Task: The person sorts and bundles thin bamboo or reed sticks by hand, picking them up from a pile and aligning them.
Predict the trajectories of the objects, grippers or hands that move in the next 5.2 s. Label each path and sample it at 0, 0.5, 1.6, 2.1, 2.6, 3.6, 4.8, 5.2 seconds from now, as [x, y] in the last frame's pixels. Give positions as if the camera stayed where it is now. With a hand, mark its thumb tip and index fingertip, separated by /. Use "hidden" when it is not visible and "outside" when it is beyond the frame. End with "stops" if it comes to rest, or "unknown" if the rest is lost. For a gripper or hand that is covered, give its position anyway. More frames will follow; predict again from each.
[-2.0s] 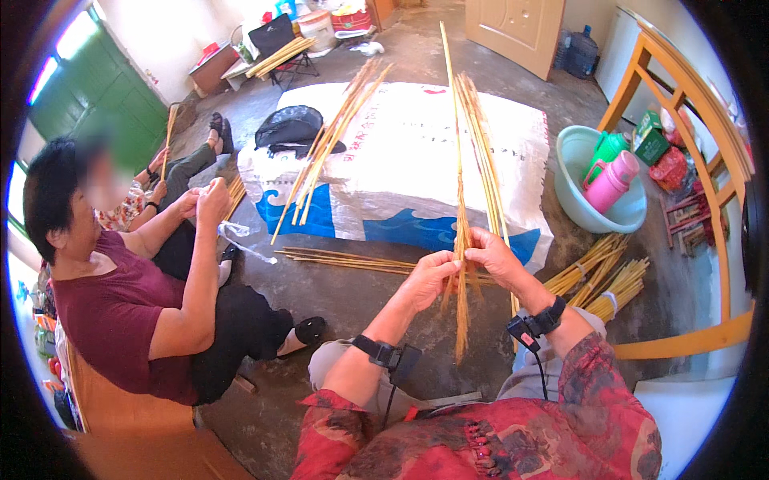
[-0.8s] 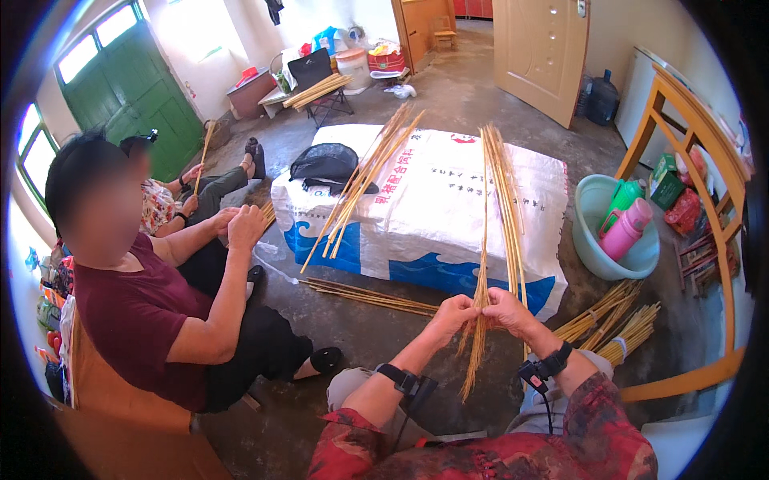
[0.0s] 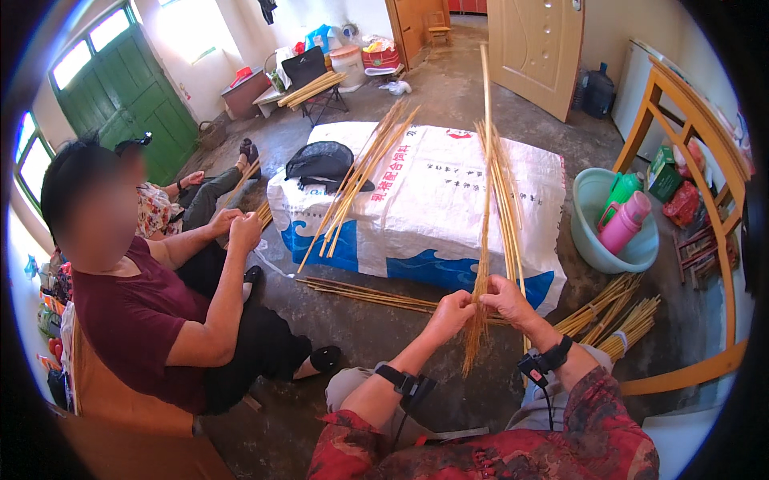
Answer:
single reed stalk with tassel: [487, 210] [501, 207] [516, 282] [540, 286] [620, 146] [532, 213] [521, 219] [525, 217]
left hand: [475, 306]/[473, 306] [474, 304]/[476, 302] [461, 300]/[452, 298] [448, 292]/[444, 289] [437, 285]/[430, 287] [454, 313]/[450, 313] [475, 331]/[471, 329] [478, 337]/[473, 334]
right hand: [482, 300]/[478, 289] [482, 296]/[482, 290] [547, 287]/[551, 262] [625, 273]/[621, 266] [658, 261]/[659, 246] [538, 255]/[541, 241] [523, 231]/[526, 219] [525, 220]/[527, 212]

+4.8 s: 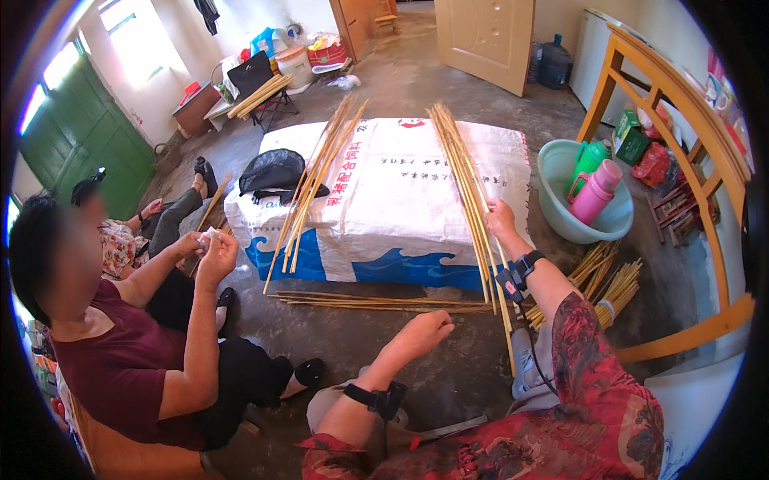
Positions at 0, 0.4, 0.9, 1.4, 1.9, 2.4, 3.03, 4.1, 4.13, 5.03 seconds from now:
bundle of reed stalks: [471, 204] [471, 204] [471, 204] [471, 204] [471, 204] [468, 205] [473, 207] [390, 189] [387, 202] [362, 305]
left hand: [451, 328]/[447, 325] [456, 332]/[450, 330] [455, 333]/[450, 330] [447, 338]/[442, 335] [444, 340]/[439, 335] [443, 345]/[437, 341] [446, 345]/[439, 340] [409, 272]/[395, 247] [408, 271]/[393, 244] [314, 259]/[322, 274]
right hand: [487, 213]/[488, 201] [487, 202]/[488, 194] [488, 198]/[493, 198] [477, 207]/[482, 206] [476, 198]/[485, 197] [466, 189]/[482, 185] [465, 195]/[470, 194] [422, 238]/[429, 239] [420, 249]/[426, 246] [464, 332]/[467, 304]

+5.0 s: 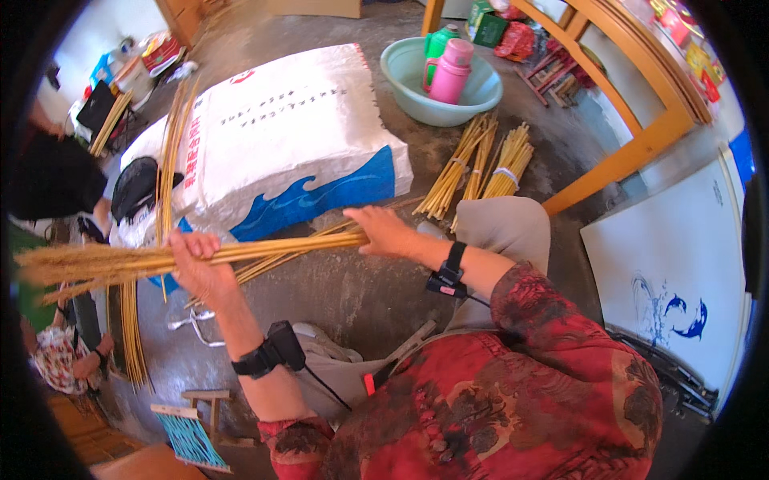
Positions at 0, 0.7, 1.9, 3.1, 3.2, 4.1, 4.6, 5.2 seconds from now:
bundle of reed stalks: [222, 253] [239, 218] [325, 242] [329, 241] [328, 241] [328, 243] [331, 246] [332, 248]
left hand: [172, 233]/[185, 245] [232, 202]/[241, 197] [319, 241]/[320, 240] [331, 257]/[323, 244] [335, 259]/[326, 248] [336, 265]/[328, 256] stops
right hand: [361, 246]/[350, 217] [317, 265]/[320, 253] [382, 244]/[367, 225] [362, 239]/[363, 233] [362, 238]/[364, 233] [352, 246]/[352, 237] stops

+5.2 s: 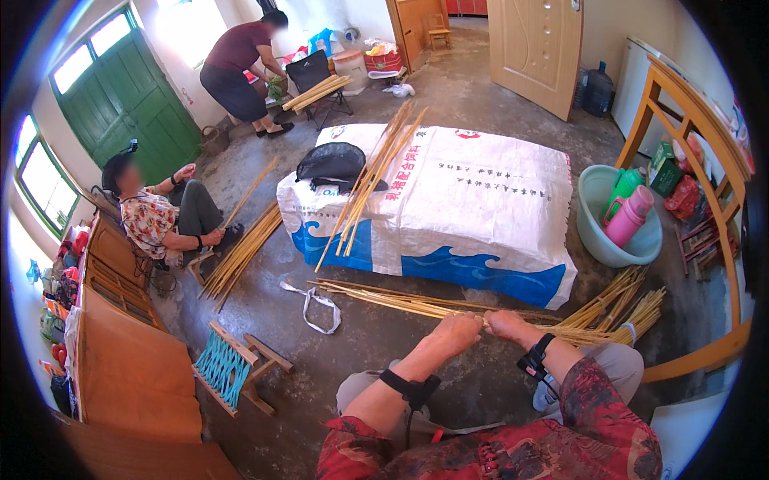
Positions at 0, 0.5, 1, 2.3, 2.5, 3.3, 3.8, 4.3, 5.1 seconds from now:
bundle of reed stalks: [477, 320] [476, 323] [475, 322] [488, 315] [494, 316] [490, 316] [492, 320] [489, 323] [483, 325]
left hand: [476, 338]/[473, 327] [479, 338]/[475, 326] [478, 336]/[477, 324] [436, 264]/[428, 244] [352, 192]/[338, 173] [469, 337]/[466, 335] [479, 338]/[475, 338] [477, 340]/[473, 338] [474, 343]/[470, 340]
right hand: [487, 331]/[491, 322] [481, 334]/[483, 325] [479, 333]/[478, 326] [507, 321]/[507, 316] [514, 325]/[518, 316] [513, 323]/[515, 318] [512, 327]/[515, 324] [510, 328]/[512, 324] [505, 331]/[507, 327]

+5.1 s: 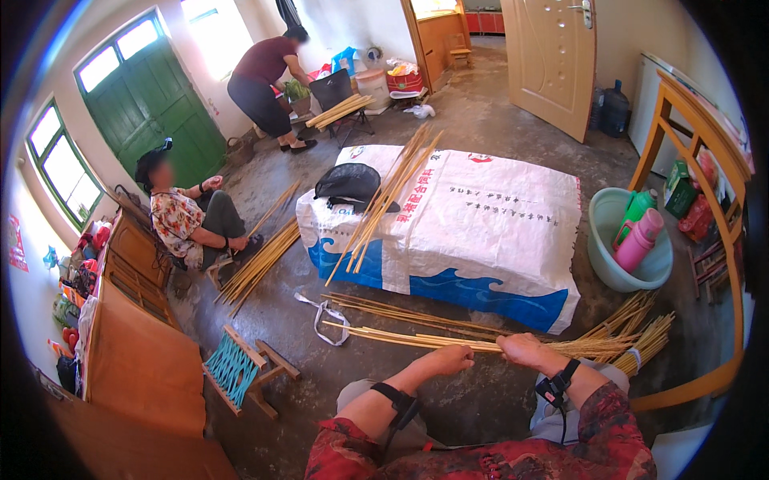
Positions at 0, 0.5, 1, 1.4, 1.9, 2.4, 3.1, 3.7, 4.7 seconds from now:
bundle of reed stalks: [483, 346] [483, 346] [484, 347] [485, 346] [453, 329] [443, 324] stops
left hand: [472, 363]/[470, 359] [472, 365]/[469, 360] [468, 367]/[465, 362] [473, 374]/[472, 366] [476, 392]/[474, 382] [472, 390]/[468, 382] [478, 349]/[480, 349] [442, 328]/[444, 332] [438, 330]/[438, 325]
right hand: [504, 353]/[507, 349] [504, 353]/[507, 348] [504, 353]/[507, 350] [505, 355]/[509, 348] [464, 341]/[467, 335] [453, 339]/[452, 327] [515, 353]/[506, 343] [522, 312]/[515, 309] [517, 311]/[510, 308]

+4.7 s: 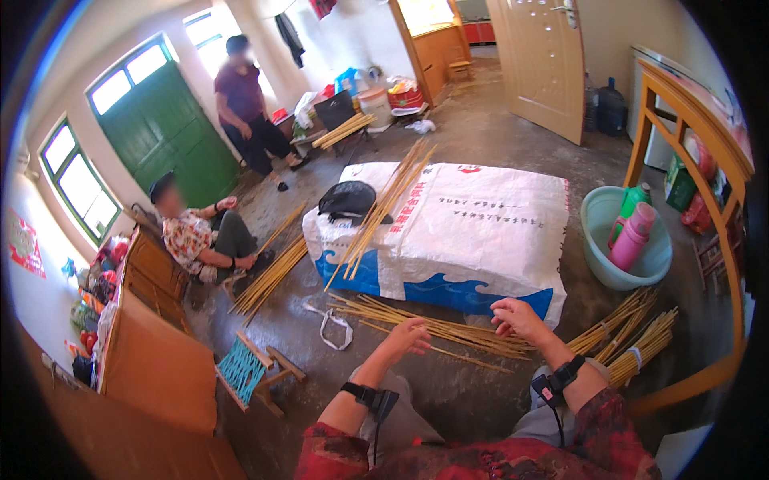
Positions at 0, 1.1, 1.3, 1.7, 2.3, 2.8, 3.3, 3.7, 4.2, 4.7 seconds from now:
left hand: [424, 331]/[426, 327] [439, 324]/[445, 324] [441, 325]/[446, 325] [447, 326]/[453, 328] [452, 326]/[458, 328] [460, 326]/[465, 329] [460, 330]/[465, 333] [465, 335]/[469, 337] [477, 354]/[480, 354] [462, 362]/[462, 358]
right hand: [497, 312]/[493, 310] [500, 313]/[496, 310] [499, 315]/[495, 312] [498, 318]/[495, 314] [498, 320]/[495, 317] [498, 324]/[495, 322] [496, 330]/[493, 328] [497, 331]/[494, 328] [494, 333]/[491, 331] [489, 338]/[487, 336]

